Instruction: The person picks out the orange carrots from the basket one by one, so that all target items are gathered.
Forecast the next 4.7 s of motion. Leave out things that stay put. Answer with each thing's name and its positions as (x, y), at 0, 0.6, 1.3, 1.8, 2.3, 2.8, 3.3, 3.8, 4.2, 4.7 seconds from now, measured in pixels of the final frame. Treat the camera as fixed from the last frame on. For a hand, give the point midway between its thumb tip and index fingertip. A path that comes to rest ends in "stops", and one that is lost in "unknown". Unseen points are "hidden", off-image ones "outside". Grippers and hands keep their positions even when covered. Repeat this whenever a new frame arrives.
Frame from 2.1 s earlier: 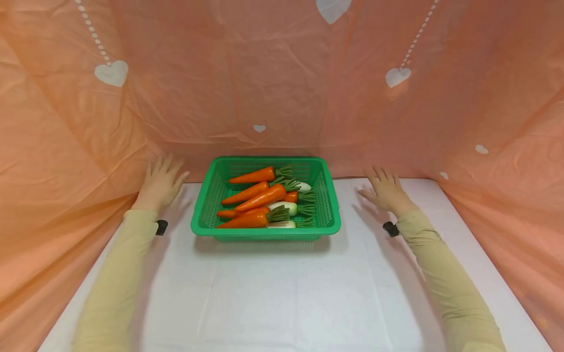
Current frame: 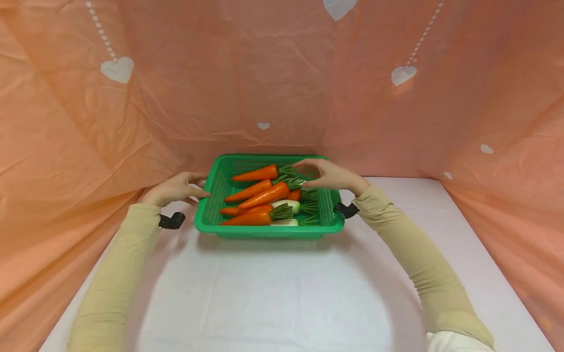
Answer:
orange carrot with green top: (270, 195) (270, 195) (268, 195) (269, 196) (275, 170) (319, 150) (359, 162) (352, 188) (351, 194) (351, 196)
right hand: (293, 177) (275, 186) (273, 190) (274, 193) (279, 173) (321, 155) (359, 165) (352, 190) (351, 195) (350, 197)

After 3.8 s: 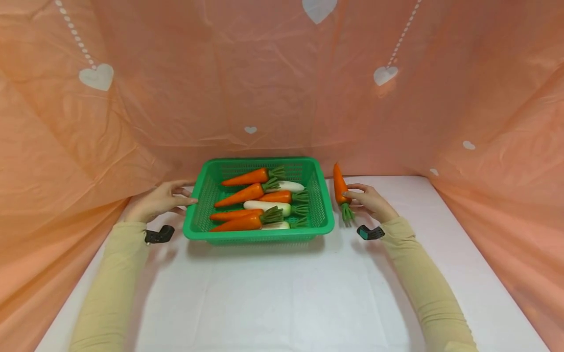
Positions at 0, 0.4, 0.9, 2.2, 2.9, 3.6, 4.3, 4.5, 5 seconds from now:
orange carrot with green top: (340, 189) (340, 194) (341, 196) (351, 201) stops
right hand: (341, 191) (340, 196) (339, 198) (348, 191) (303, 159) (242, 200) (236, 217) (238, 219) (237, 222)

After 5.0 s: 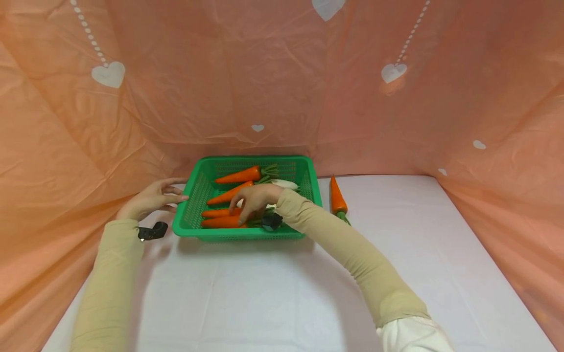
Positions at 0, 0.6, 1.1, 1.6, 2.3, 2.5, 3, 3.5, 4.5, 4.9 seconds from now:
orange carrot with green top: (233, 222) (240, 205) (271, 182) (326, 173) (359, 190) (359, 195) (356, 199) stops
right hand: (230, 218) (242, 203) (279, 181) (333, 175) (364, 193) (363, 197) (359, 199) (356, 202) (358, 200) (362, 201)

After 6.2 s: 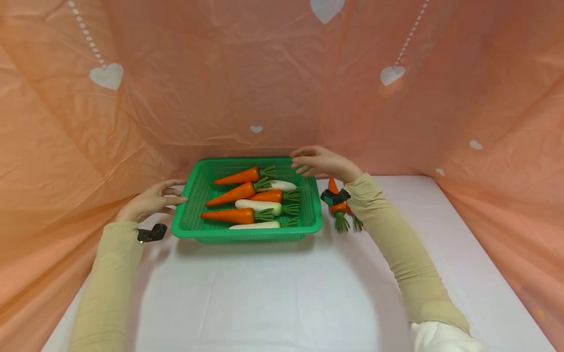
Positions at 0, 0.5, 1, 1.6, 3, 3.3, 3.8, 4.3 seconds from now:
orange carrot with green top: (235, 216) (235, 216) (235, 216) (235, 216) (234, 218) (235, 217) (250, 190) (304, 176)
right hand: (289, 158) (250, 183) (234, 207) (238, 209) (235, 213) (238, 215) (257, 192) (310, 178)

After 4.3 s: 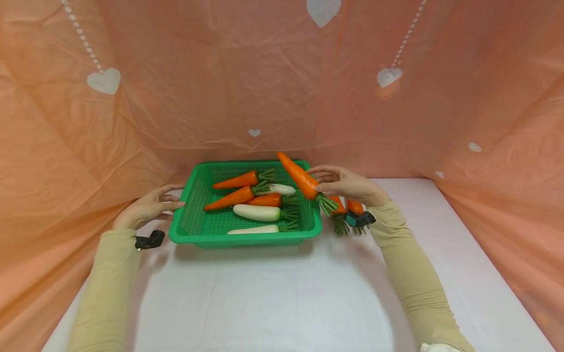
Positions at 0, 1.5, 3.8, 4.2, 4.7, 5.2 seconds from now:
orange carrot with green top: (302, 179) (366, 203) stops
right hand: (308, 181) (376, 210) (313, 157) (271, 167) (245, 180) (238, 181)

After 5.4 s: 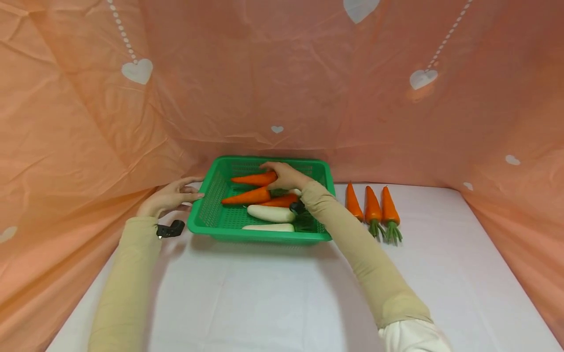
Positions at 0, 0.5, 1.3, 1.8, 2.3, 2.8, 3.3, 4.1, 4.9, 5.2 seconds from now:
orange carrot with green top: (260, 179) (264, 183) (307, 169) (366, 168) (407, 189) (410, 206) (406, 207) (406, 208) (406, 208) hidden
right hand: (259, 178) (265, 183) (311, 171) (369, 171) (410, 190) (412, 207) (407, 210) (411, 213) (379, 173) (344, 165)

